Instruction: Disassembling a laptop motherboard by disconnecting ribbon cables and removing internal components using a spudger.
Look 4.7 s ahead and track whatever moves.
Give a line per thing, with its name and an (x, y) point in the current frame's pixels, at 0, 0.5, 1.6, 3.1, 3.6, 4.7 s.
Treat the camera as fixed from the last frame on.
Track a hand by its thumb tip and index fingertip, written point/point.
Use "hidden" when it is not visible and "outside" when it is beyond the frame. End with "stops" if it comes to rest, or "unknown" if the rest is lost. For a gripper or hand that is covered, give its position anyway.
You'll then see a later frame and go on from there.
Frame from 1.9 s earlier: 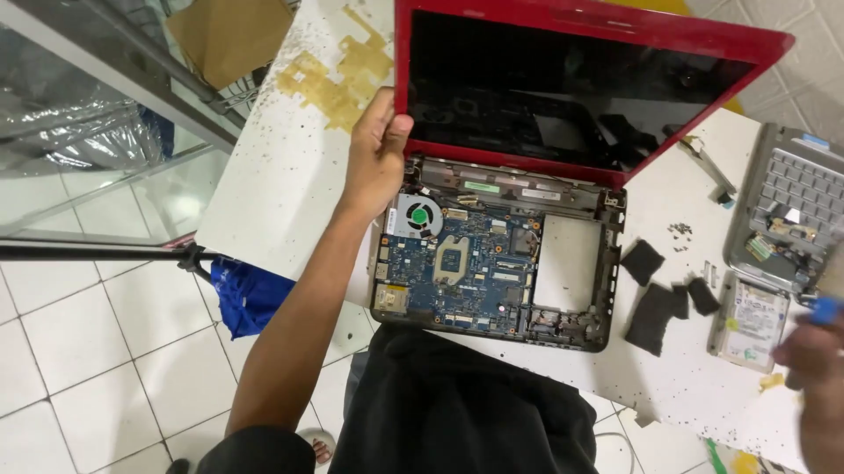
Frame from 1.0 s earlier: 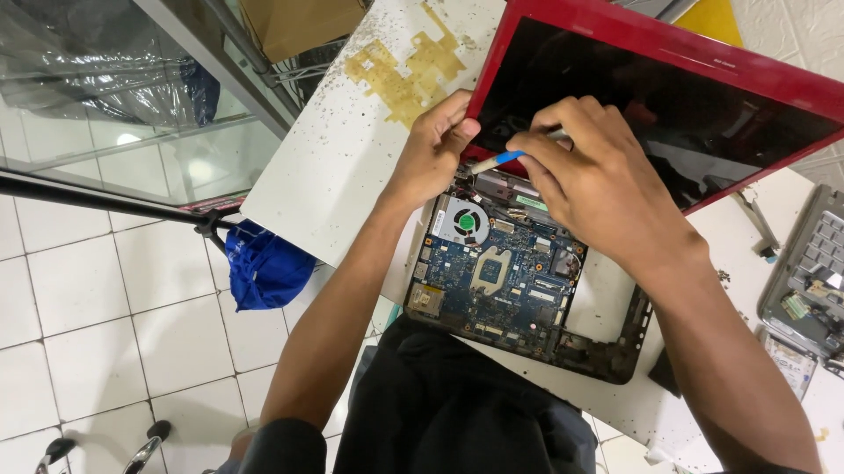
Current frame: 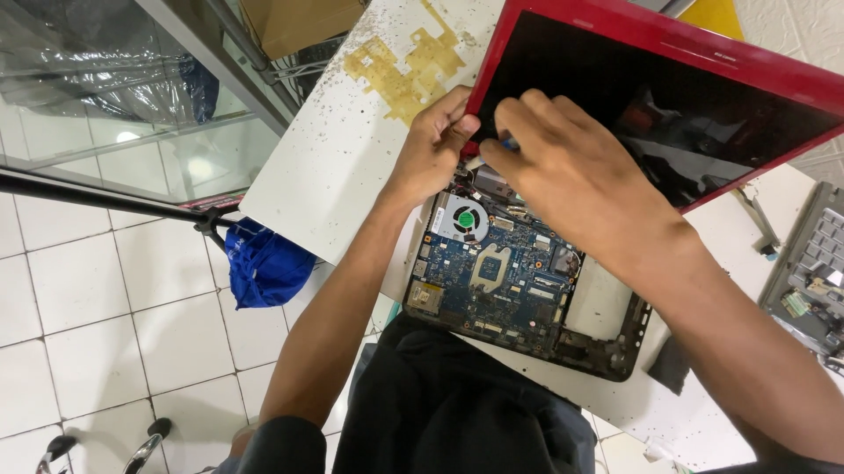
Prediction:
blue-handled craft knife (spudger tool): (501, 147) (472, 161) hidden hidden hidden (482, 141)
left hand: (481, 120)/(500, 105) (475, 117)/(493, 101) (448, 144)/(486, 122) (459, 143)/(463, 142) (461, 138)/(463, 141) (464, 135)/(495, 101)
right hand: (537, 162)/(503, 150) (510, 133)/(518, 138) (517, 163)/(481, 121) (514, 157)/(492, 175) (502, 146)/(492, 157) (537, 137)/(521, 133)

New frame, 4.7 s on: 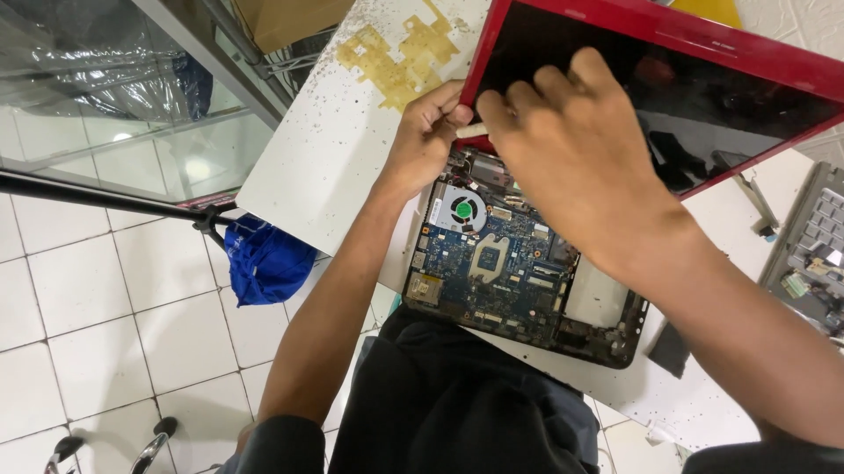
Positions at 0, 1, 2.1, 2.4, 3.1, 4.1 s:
blue-handled craft knife (spudger tool): (480, 129) (536, 172) (529, 167) (516, 176) (514, 185) (760, 408)
left hand: (461, 125)/(492, 89) (475, 104)/(495, 97) (478, 105)/(497, 82) (480, 101)/(502, 76) (466, 106)/(484, 84) (495, 104)/(500, 71)
right hand: (536, 123)/(519, 119) (516, 185)/(522, 182) (499, 187)/(502, 179) (496, 192)/(505, 184) (501, 194)/(506, 195) (738, 417)/(746, 403)

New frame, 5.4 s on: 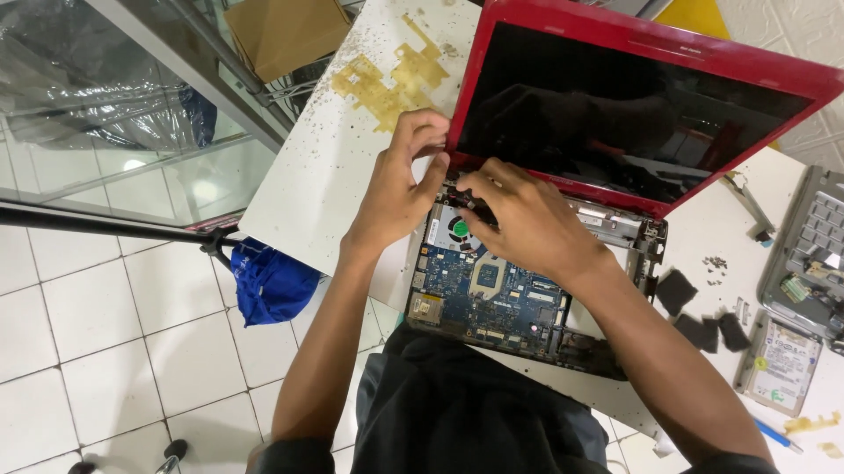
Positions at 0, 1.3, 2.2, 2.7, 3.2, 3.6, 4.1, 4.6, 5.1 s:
thin cable with small white connector: hidden hidden (468, 201) (470, 205) (472, 206) (476, 206) (484, 212) stops
left hand: (446, 155)/(449, 117) (444, 221)/(440, 180) (455, 199)/(459, 200) (460, 210)/(457, 208) (462, 212)/(464, 207) (466, 211)/(475, 206) (468, 212)/(480, 221) (472, 212)/(480, 216) (474, 220)/(482, 224)
right hand: (467, 215)/(468, 199) (458, 198)/(461, 193) (500, 216)/(498, 208) (500, 202)/(488, 216) (482, 214)/(485, 202) (482, 217)/(485, 205) (494, 219)/(500, 202) (488, 227)/(506, 207) (498, 220)/(506, 196)

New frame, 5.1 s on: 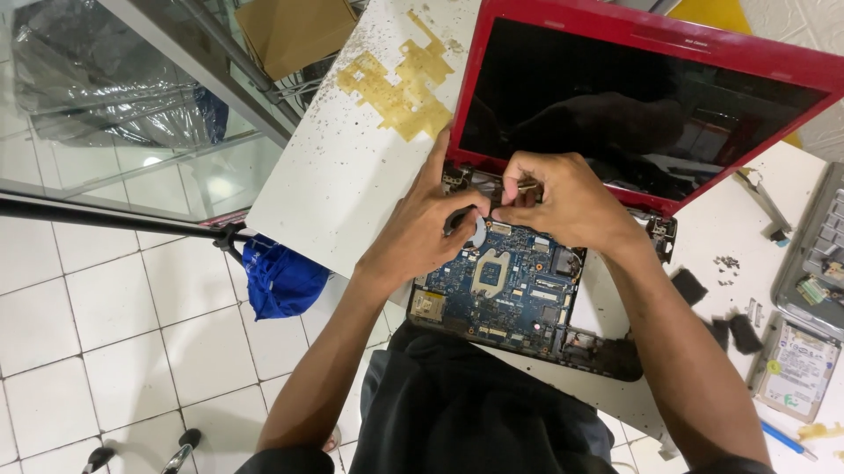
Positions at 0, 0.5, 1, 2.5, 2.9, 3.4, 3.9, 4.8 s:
thin cable with small white connector: (488, 215) (487, 214) (485, 216) (480, 211) (479, 214) (488, 217) (487, 216) (472, 207)
left hand: (474, 217)/(482, 221) (469, 216)/(480, 224) (472, 222)/(479, 224) (476, 212)/(452, 176) (469, 217)/(454, 179) (479, 216)/(467, 219) (477, 223)/(481, 220) (471, 225)/(470, 205)
right hand: (499, 217)/(507, 193) (491, 222)/(514, 199) (495, 222)/(515, 204) (491, 218)/(510, 206) (488, 224)/(509, 209) (508, 232)/(502, 224) (504, 227)/(495, 226) (504, 232)/(484, 219)

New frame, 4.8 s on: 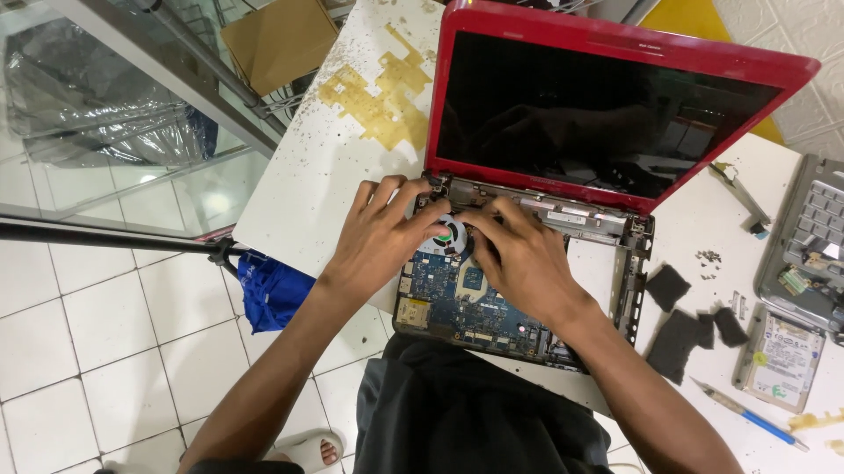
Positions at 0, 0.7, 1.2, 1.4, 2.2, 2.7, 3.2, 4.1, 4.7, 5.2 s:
blue-handled craft knife (spudger tool): (752, 416) (752, 416) (752, 416) (752, 416) (750, 413) (749, 388) (545, 203) (515, 198) stops
left hand: (448, 229)/(447, 209) (448, 236)/(440, 222) (453, 225)/(412, 189) (443, 208)/(415, 191) (467, 222)/(428, 193) (450, 215)/(417, 175) (435, 228)/(455, 220) stops
right hand: (480, 234)/(460, 223) (470, 231)/(457, 221) (472, 233)/(458, 224) (471, 235)/(456, 220) (735, 422)/(750, 402) (801, 382)/(799, 376) (534, 203)/(507, 198) (484, 208)/(485, 205) stops

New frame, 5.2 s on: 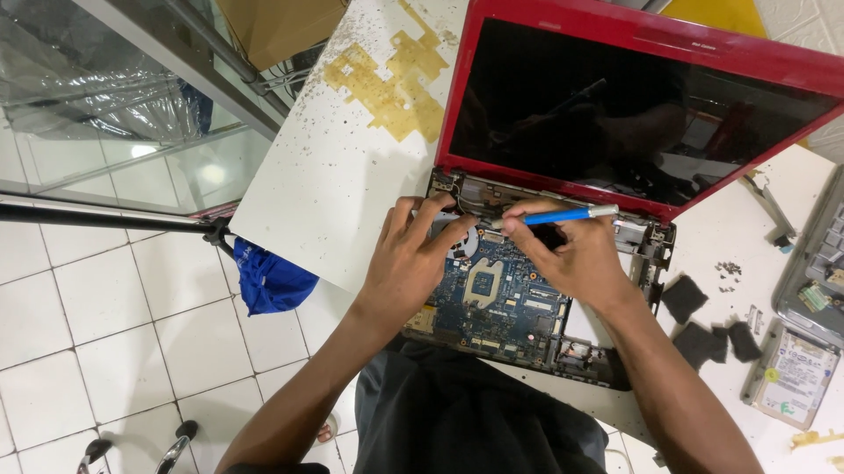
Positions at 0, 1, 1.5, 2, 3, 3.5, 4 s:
blue-handled craft knife (spudger tool): (550, 216) (548, 220) (545, 225) (538, 235) (541, 239) (549, 250) (547, 252)
left hand: (449, 235)/(471, 225) (454, 221)/(454, 212) (454, 211)/(429, 159) (462, 231)/(437, 158) (461, 231)/(432, 157) stops
right hand: (504, 220)/(505, 216) (507, 237)/(499, 231) (503, 242)/(496, 236) (505, 247)/(493, 240) (498, 236)/(493, 232) (502, 247)/(494, 245) (501, 255)/(499, 256)

